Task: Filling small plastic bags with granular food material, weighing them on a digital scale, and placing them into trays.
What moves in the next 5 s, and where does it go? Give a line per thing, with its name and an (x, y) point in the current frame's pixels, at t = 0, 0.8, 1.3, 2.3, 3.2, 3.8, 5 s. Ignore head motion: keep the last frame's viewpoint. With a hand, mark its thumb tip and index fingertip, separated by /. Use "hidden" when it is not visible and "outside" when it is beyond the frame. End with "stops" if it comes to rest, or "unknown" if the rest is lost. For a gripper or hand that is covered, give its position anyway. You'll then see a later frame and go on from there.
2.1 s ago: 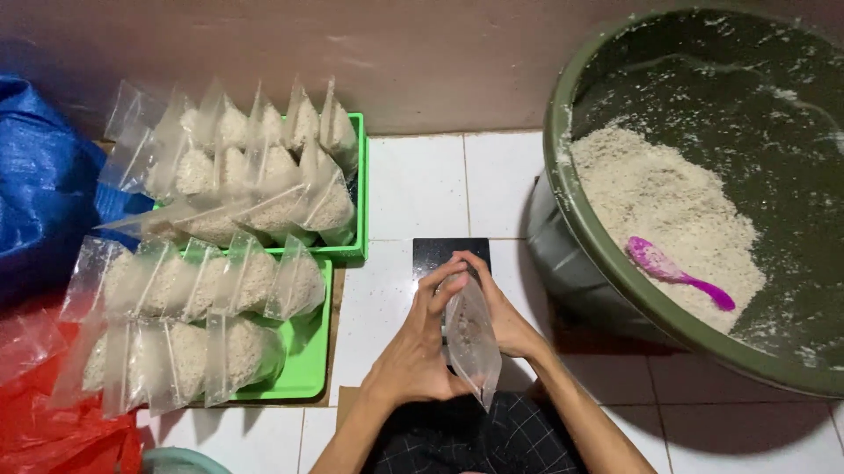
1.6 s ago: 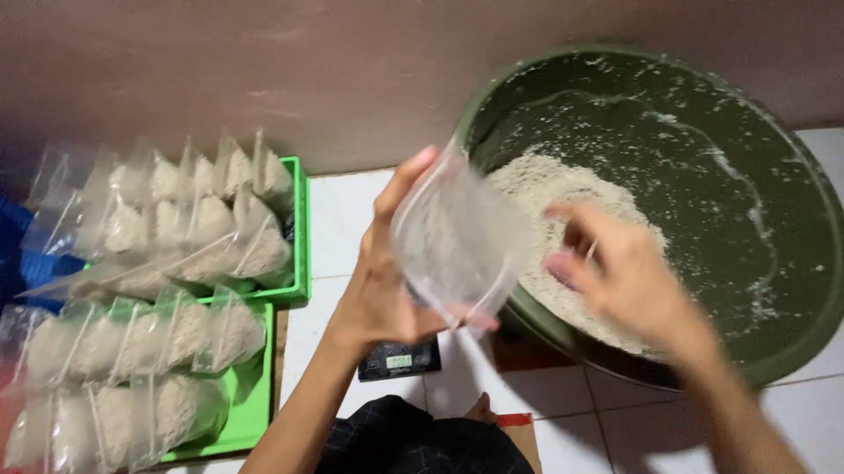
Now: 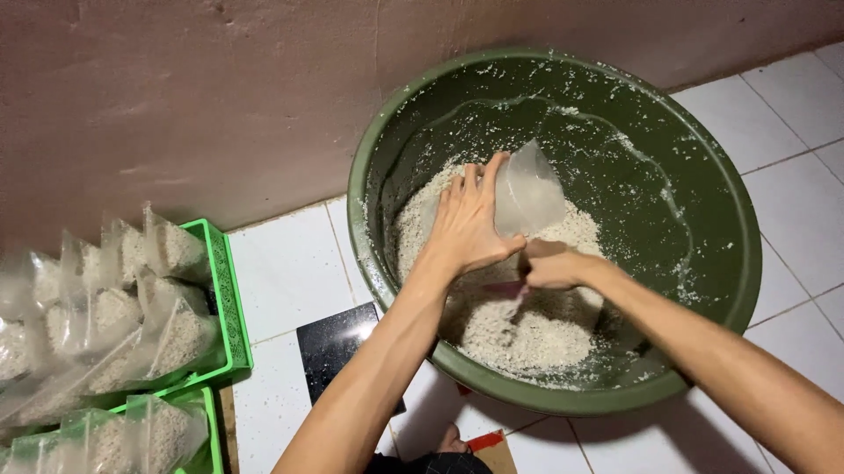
clear plastic bag: (522, 200) (525, 228) (521, 215) (510, 202) (514, 221) (513, 222) (502, 213)
magenta plastic scoop: (512, 291) (595, 207) (602, 159) (527, 285) (578, 198) (595, 185) (506, 276)
left hand: (519, 237)/(503, 154) (520, 266)/(511, 187) (520, 246)/(502, 186) (514, 235)/(489, 163) (516, 254)/(493, 183) (513, 253)/(490, 184) (504, 246)/(481, 182)
right hand: (528, 288)/(527, 287) (638, 193)/(657, 203) (652, 156)/(657, 172) (537, 278)/(549, 263) (608, 176)/(639, 182) (635, 163)/(679, 182) (521, 289)/(526, 273)

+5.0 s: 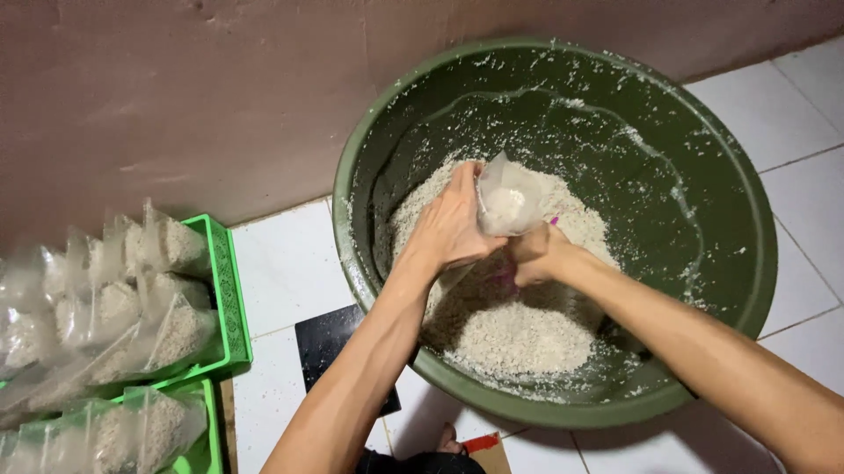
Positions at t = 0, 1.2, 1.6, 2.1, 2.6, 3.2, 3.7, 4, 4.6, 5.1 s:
clear plastic bag: (504, 205) (511, 215) (516, 215) (512, 217) (517, 219) (522, 226) stops
magenta plastic scoop: (509, 270) (577, 194) (578, 167) (528, 263) (532, 310) (613, 211) (559, 212) (573, 196) (561, 215) (550, 301)
left hand: (505, 239)/(483, 173) (510, 251)/(488, 179) (510, 250)/(494, 187) (512, 253)/(495, 189) (507, 252)/(493, 190) (510, 265)/(497, 191) (514, 258)/(497, 192) (513, 256)/(496, 189) (507, 254)/(497, 193) (511, 256)/(499, 199)
right hand: (525, 283)/(530, 267) (602, 188)/(639, 197) (625, 178)/(625, 183) (537, 256)/(542, 244) (555, 305)/(558, 289) (656, 203)/(698, 225) (602, 193)/(626, 201) (629, 167)/(666, 209) (536, 194)/(536, 222) (573, 286)/(583, 281)

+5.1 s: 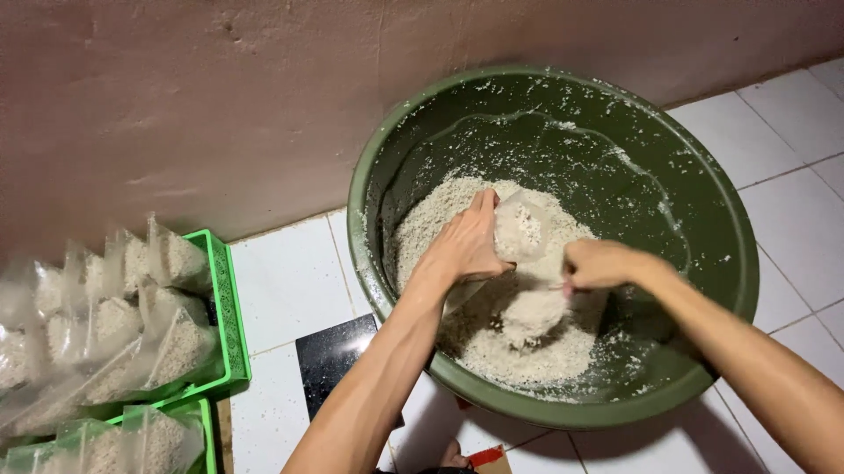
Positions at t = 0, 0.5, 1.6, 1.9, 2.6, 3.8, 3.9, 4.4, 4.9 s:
clear plastic bag: (516, 233) (516, 234) (524, 230) (521, 228) (516, 227) (522, 223) (519, 227) (488, 244) (484, 246)
magenta plastic scoop: (546, 307) (605, 216) (588, 265) (544, 307) (533, 320) stops
left hand: (508, 263)/(496, 209) (500, 264)/(495, 199) (511, 259)/(503, 198) (509, 259)/(501, 202) (504, 257)/(496, 200) (500, 220)/(478, 225) (491, 224)/(475, 229) (473, 227)/(452, 234) (468, 235)/(452, 239)
right hand: (568, 292)/(577, 288) (640, 202)/(681, 220) (619, 260)/(642, 265) (579, 288)/(582, 289) (571, 258)/(561, 258) (552, 202)/(555, 216) (550, 205)/(553, 219) (504, 237)/(513, 248) (505, 239)/(512, 249)

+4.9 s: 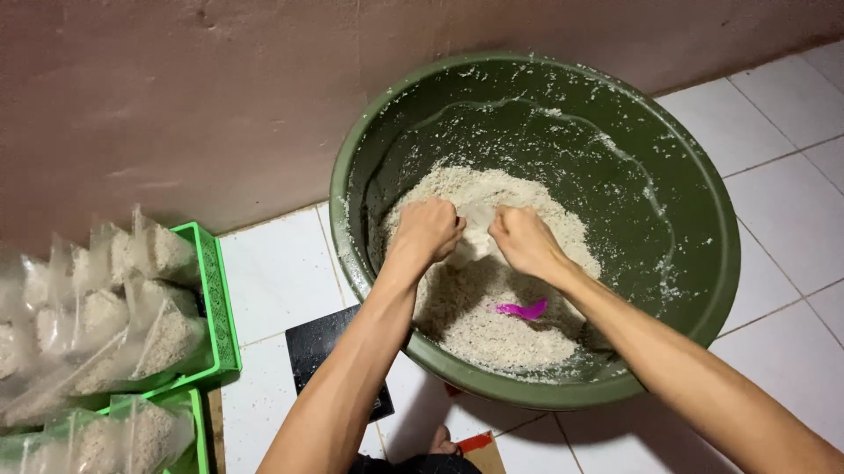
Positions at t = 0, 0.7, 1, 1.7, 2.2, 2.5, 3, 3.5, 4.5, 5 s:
clear plastic bag: (475, 237) (487, 215) (534, 193) (515, 176) (521, 189) (522, 193) (521, 197) (515, 198) (519, 191) (523, 198)
magenta plastic scoop: (522, 311) (522, 311) (522, 311) (522, 311) (532, 299) (548, 301) (659, 199) (560, 165) (519, 293) (652, 198)
left hand: (458, 226)/(443, 231) (465, 183)/(458, 189) (477, 236)/(485, 165) (506, 226)/(481, 158) (497, 240)/(485, 173) (496, 243)/(487, 176) (490, 249)/(477, 181) (499, 255)/(474, 176) (501, 250)/(481, 182) (503, 250)/(480, 185)
right hand: (495, 230)/(503, 239) (514, 194)/(516, 209) (572, 155)/(572, 180) (534, 297)/(532, 296) (560, 307)/(552, 293) (602, 285)/(582, 295) (731, 198)/(727, 202) (610, 173)/(647, 173) (558, 283)/(561, 279) (721, 198)/(733, 207)

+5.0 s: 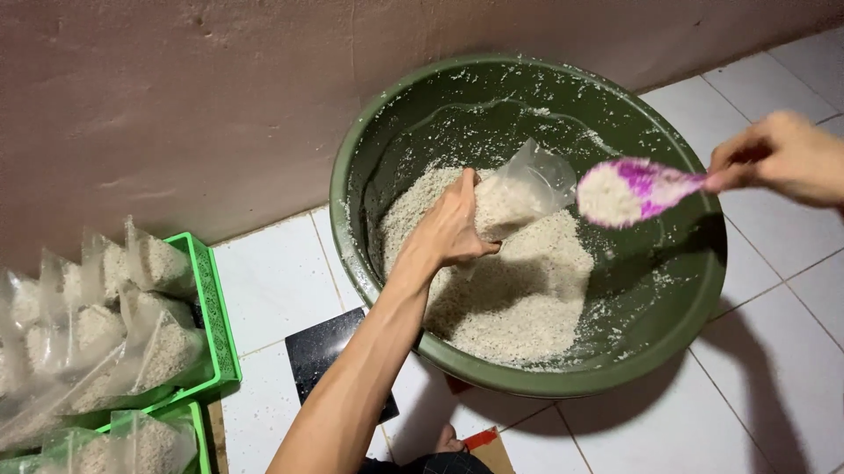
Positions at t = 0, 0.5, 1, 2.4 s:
magenta plastic scoop: (640, 190) (602, 145) (606, 144) (567, 177)
left hand: (498, 246)/(472, 183) (501, 249)/(474, 188) (500, 250)/(472, 180) (489, 227)/(481, 179)
right hand: (706, 188)/(717, 196) (671, 144)/(684, 132) (679, 141)/(688, 141) (655, 177)/(668, 186)

